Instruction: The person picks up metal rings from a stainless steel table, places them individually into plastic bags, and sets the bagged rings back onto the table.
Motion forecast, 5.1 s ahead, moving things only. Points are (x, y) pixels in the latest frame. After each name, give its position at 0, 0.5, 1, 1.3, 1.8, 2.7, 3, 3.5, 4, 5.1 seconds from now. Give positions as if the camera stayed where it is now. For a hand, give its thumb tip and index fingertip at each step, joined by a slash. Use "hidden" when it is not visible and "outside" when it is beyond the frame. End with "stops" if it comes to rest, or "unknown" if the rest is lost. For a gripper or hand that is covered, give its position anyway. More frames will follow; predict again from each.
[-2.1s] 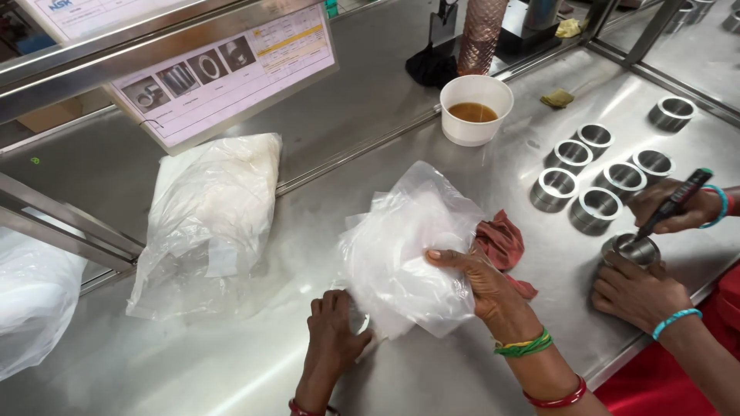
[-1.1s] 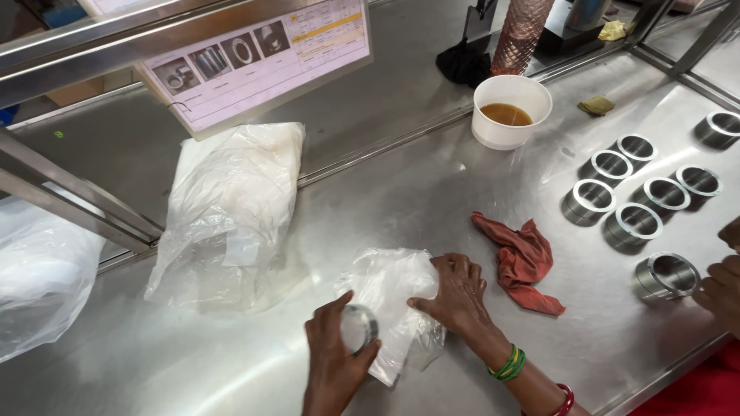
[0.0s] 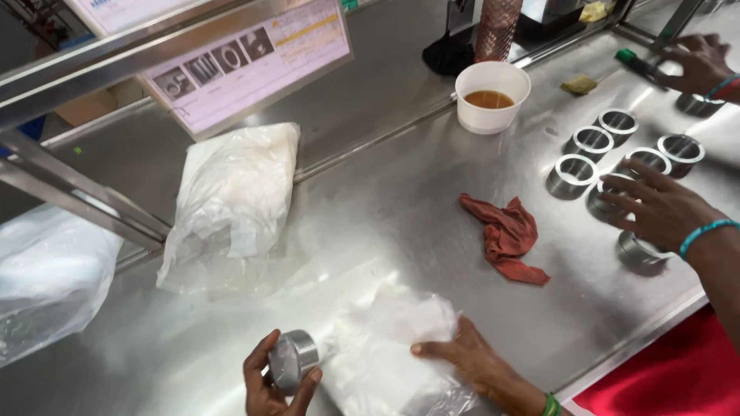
stack of small clear plastic bags: (387, 350) (417, 384) (420, 360) stops
plastic-wrapped metal ring: (294, 359) (385, 397) stops
red cloth rag: (506, 235) (506, 235) (486, 229) (418, 223) stops
shiny metal ring: (642, 251) (642, 251) (642, 251) (642, 251) (642, 251) (642, 251) (642, 251) (642, 251) (642, 251) (502, 348)
left hand: (319, 368)/(274, 331) outside/(375, 360) (451, 398)/(430, 370) (466, 415)/(438, 370) outside (414, 346)/(388, 328) (434, 352)/(397, 304) (522, 388)/(506, 338) (511, 350)/(488, 337) (480, 339)/(479, 349)
right hand: (417, 347)/(425, 326) (429, 382)/(436, 343) (480, 248)/(493, 219) (444, 216)/(448, 188) (556, 201)/(558, 196) (461, 358)/(448, 338) (471, 359)/(464, 352) (487, 319)/(487, 308) (493, 300)/(494, 280) (500, 354)/(506, 323)

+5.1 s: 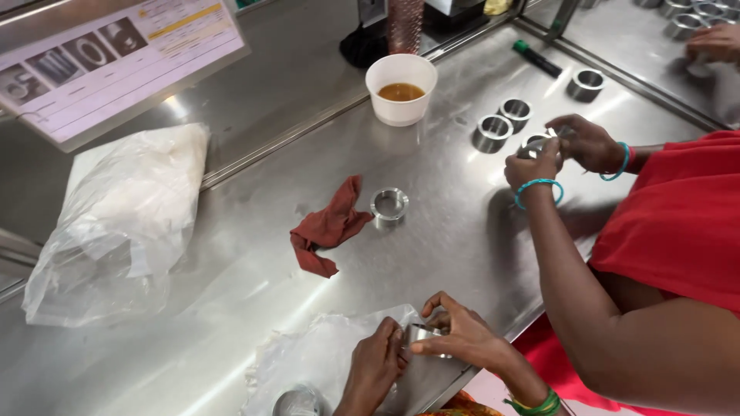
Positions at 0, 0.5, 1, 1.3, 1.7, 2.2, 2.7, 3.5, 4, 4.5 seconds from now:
red cloth rag: (331, 225) (331, 225) (331, 225) (331, 225) (331, 225) (331, 225) (311, 205) (309, 153) stops
shiny metal ring: (422, 339) (420, 333) (418, 328) (416, 314) (437, 294) (345, 271) (272, 253) stops
shiny metal ring: (390, 208) (390, 208) (390, 208) (390, 208) (390, 208) (390, 208) (390, 208) (423, 287) (383, 362) (358, 376)
left hand: (401, 332)/(402, 342) (420, 334)/(414, 329) (387, 311)/(389, 328) (412, 332)/(394, 295) (431, 310)/(425, 312) (381, 355)/(368, 339) (396, 377)/(378, 383) (387, 351)/(388, 360) (361, 371)/(360, 377) (334, 383)/(337, 394)
right hand: (418, 346)/(426, 313) (405, 302)/(421, 303) (407, 344)/(408, 302) (434, 323)/(428, 321) (427, 315)/(435, 284) (332, 267)/(339, 246) (318, 211)/(313, 190) (406, 312)/(401, 267) (366, 345)/(378, 324) (385, 387)/(371, 324)

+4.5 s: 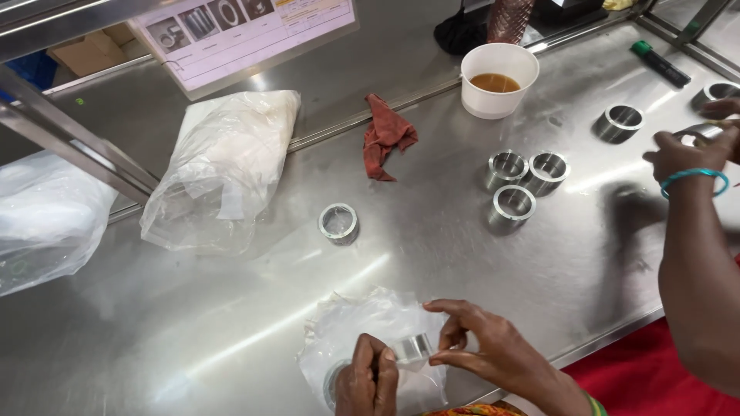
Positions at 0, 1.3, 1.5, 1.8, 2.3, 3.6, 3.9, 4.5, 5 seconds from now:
shiny metal ring: (413, 349) (467, 282) (421, 251) (420, 218) stops
shiny metal ring: (512, 208) (512, 208) (512, 208) (507, 197) (477, 305) (412, 359) (418, 361) (447, 334) (473, 304)
left hand: (384, 350)/(385, 361) (454, 352)/(423, 333) (432, 385)/(416, 350) (411, 378)/(405, 375) (412, 387)/(394, 374) (387, 357)/(387, 371) (402, 360)/(402, 381) (452, 357)/(439, 337) (449, 347)/(412, 332)
right hand: (434, 366)/(427, 305) (460, 273)/(476, 270) (418, 240)/(434, 236) (477, 197)/(501, 171) (452, 323)/(455, 277) (423, 379)/(430, 330) (432, 390)/(423, 328) (485, 352)/(475, 352) (468, 303)/(476, 291)

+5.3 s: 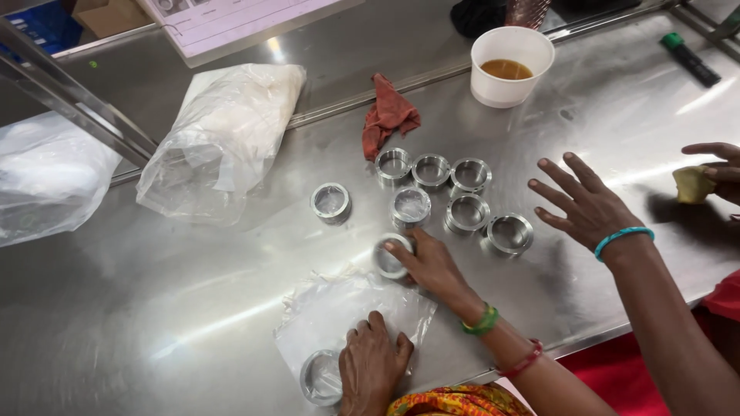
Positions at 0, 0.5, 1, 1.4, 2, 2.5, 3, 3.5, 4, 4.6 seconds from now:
shiny metal ring: (393, 255) (357, 237) stops
shiny metal ring: (508, 236) (471, 250) (397, 361) (375, 361) (345, 353) (379, 337) (437, 317) (460, 306) (370, 254) (357, 250)
shiny metal ring: (467, 214) (467, 214) (467, 214) (467, 214) (467, 214) (467, 214) (467, 214) (467, 214) (467, 214) (483, 234)
left hand: (400, 341)/(378, 332) (388, 370)/(383, 372) (380, 363)/(375, 365) (354, 357)/(351, 364) (337, 352)/(341, 363) (364, 334)/(369, 355) (424, 343)/(418, 316) (457, 334)/(444, 323) (396, 350)/(380, 334) (400, 356)/(383, 362)
right hand: (392, 248)/(405, 251) (459, 267)/(488, 231) (397, 369)/(399, 317) (370, 329)/(390, 326) (372, 361)/(374, 321) (404, 364)/(407, 305) (455, 335)/(455, 337) (449, 332)/(456, 292) (365, 242)/(368, 229) (447, 252)/(462, 226)

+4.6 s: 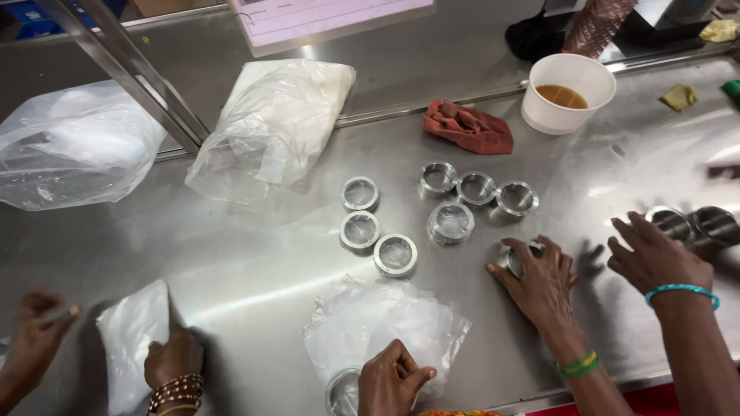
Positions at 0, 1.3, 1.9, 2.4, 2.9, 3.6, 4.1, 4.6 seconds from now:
shiny metal ring: (525, 259) (401, 370) (403, 371) (421, 371) (436, 364) (457, 354) (495, 343) (508, 294)
left hand: (431, 372)/(412, 376) (389, 373)/(372, 364) (387, 374)/(374, 379) (398, 372)/(395, 372) (460, 389)/(462, 392) (447, 380)/(443, 348) (483, 355)/(473, 350) (486, 235)/(511, 200)
right hand: (487, 273)/(505, 248) (414, 372)/(423, 342) (412, 377)/(422, 350) (441, 372)/(428, 350) (442, 367)/(435, 344) (468, 374)/(467, 373) (473, 361)/(489, 322) (490, 269)/(500, 269)

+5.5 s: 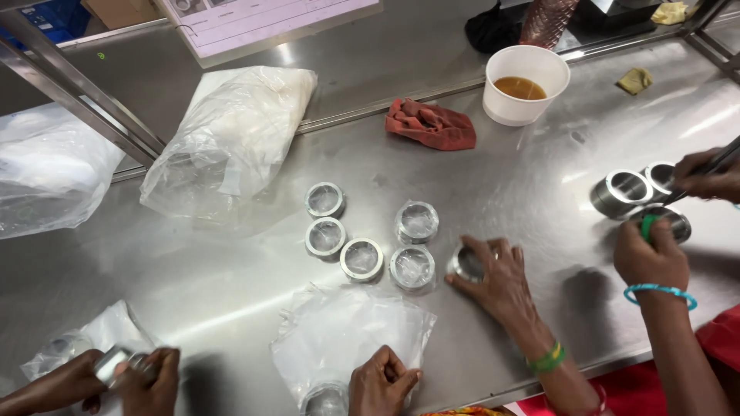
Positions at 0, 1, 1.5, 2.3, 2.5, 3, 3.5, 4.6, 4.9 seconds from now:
shiny metal ring: (468, 263) (382, 375) (445, 382) (457, 343) (473, 320) (421, 217) (382, 234) (382, 234) hidden
shiny metal ring: (664, 225) (664, 225) (664, 225) (664, 225) (664, 225) (664, 225) (664, 225) (497, 340) (490, 336)
left hand: (416, 371)/(401, 377) (361, 369)/(359, 381) (426, 398)/(416, 382) (447, 365)/(439, 357) (412, 374)/(387, 339) (407, 384)/(378, 352) (390, 376)/(383, 374) (394, 373)/(389, 377) (406, 373)/(396, 376)
right hand: (448, 280)/(466, 233) (397, 389)/(399, 342) (434, 387)/(436, 367) (451, 364)/(462, 326) (474, 308)/(487, 287) (423, 202)/(429, 196) (441, 251)/(439, 240) (467, 367)/(467, 301) (464, 360)/(462, 305)

